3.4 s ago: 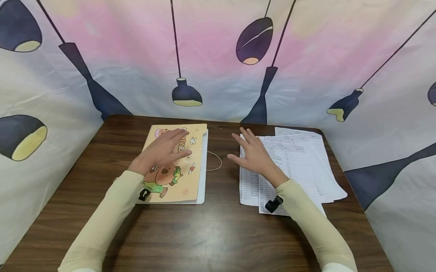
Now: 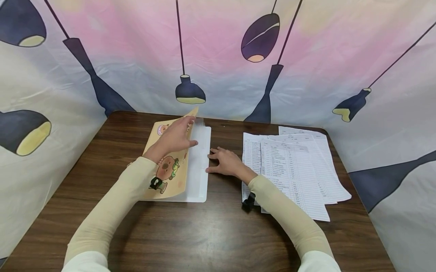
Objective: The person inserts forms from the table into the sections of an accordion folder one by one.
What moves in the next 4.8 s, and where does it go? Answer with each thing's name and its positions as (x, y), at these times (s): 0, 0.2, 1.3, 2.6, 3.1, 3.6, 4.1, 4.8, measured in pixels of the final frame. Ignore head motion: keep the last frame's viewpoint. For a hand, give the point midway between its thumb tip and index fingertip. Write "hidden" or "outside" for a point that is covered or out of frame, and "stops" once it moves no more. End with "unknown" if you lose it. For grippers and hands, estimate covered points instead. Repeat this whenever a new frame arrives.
left hand: (191, 130) (187, 129) (169, 124) (161, 122) (159, 122) stops
right hand: (201, 164) (201, 163) (201, 164) (262, 148) (293, 154) (306, 165) (305, 173) (309, 181)

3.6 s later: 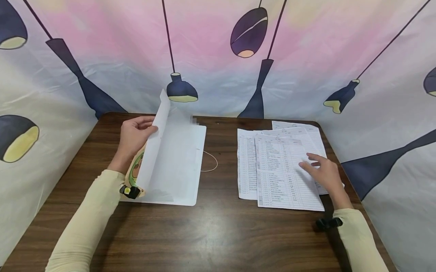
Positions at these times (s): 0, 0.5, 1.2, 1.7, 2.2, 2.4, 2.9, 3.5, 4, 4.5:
white printed form: (285, 168) (285, 169) (285, 169) (285, 169) (285, 165) (283, 160) (270, 143) (253, 130) (234, 125) (213, 128)
right hand: (300, 158) (299, 166) (303, 174) (306, 169) (307, 162) (306, 157) (295, 141) (277, 127) (259, 122) (238, 125)

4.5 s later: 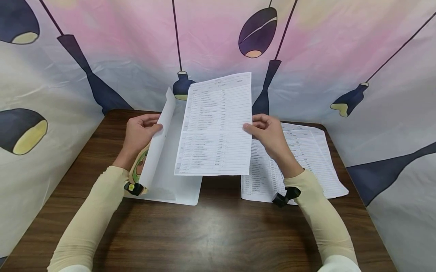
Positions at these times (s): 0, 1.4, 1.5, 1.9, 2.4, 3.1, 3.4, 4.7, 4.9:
yellow cartoon accordion folder: (166, 159) (158, 159) (157, 159) (157, 159) (157, 159) (156, 159) (157, 159) stops
white printed form: (215, 125) (193, 142) (192, 141) (189, 143) (184, 142) (182, 141) (180, 142) (170, 142) (171, 142)
right hand: (240, 124) (215, 135) (214, 135) (210, 133) (203, 133) (200, 133) (200, 134) (176, 137) (177, 137)

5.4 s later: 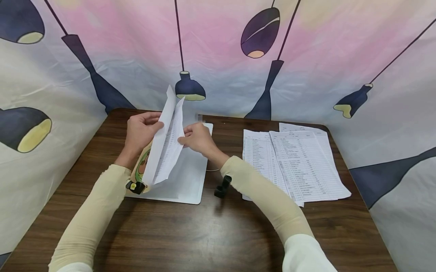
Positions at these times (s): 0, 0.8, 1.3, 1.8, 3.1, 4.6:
right hand: (172, 138) (170, 137) (169, 139) (180, 133) (278, 134) (320, 154)

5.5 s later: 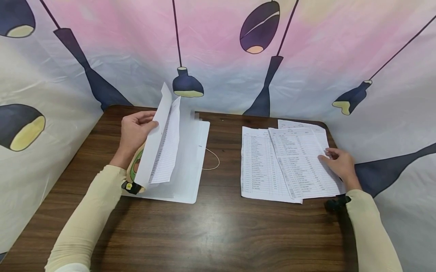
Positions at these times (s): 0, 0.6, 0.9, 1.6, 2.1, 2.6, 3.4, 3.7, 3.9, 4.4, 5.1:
white printed form: (304, 160) (304, 160) (304, 160) (304, 160) (304, 159) (303, 155) (291, 139) (284, 134) (278, 132) (265, 125) (235, 132)
right hand: (319, 153) (317, 155) (317, 155) (319, 154) (322, 156) (323, 150) (314, 136) (307, 131) (302, 130) (291, 125) (259, 130)

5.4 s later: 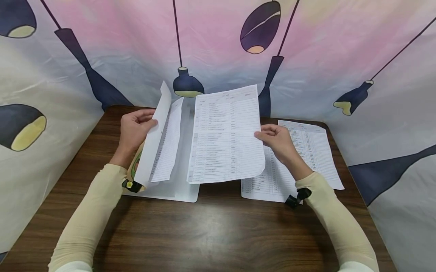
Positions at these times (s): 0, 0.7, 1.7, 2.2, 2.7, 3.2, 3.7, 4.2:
white printed form: (226, 135) (212, 137) (196, 142) (189, 144) (185, 144) (183, 144) (180, 144) (179, 145)
right hand: (251, 132) (236, 132) (218, 138) (208, 139) (197, 139) (187, 138) (180, 137) (177, 139)

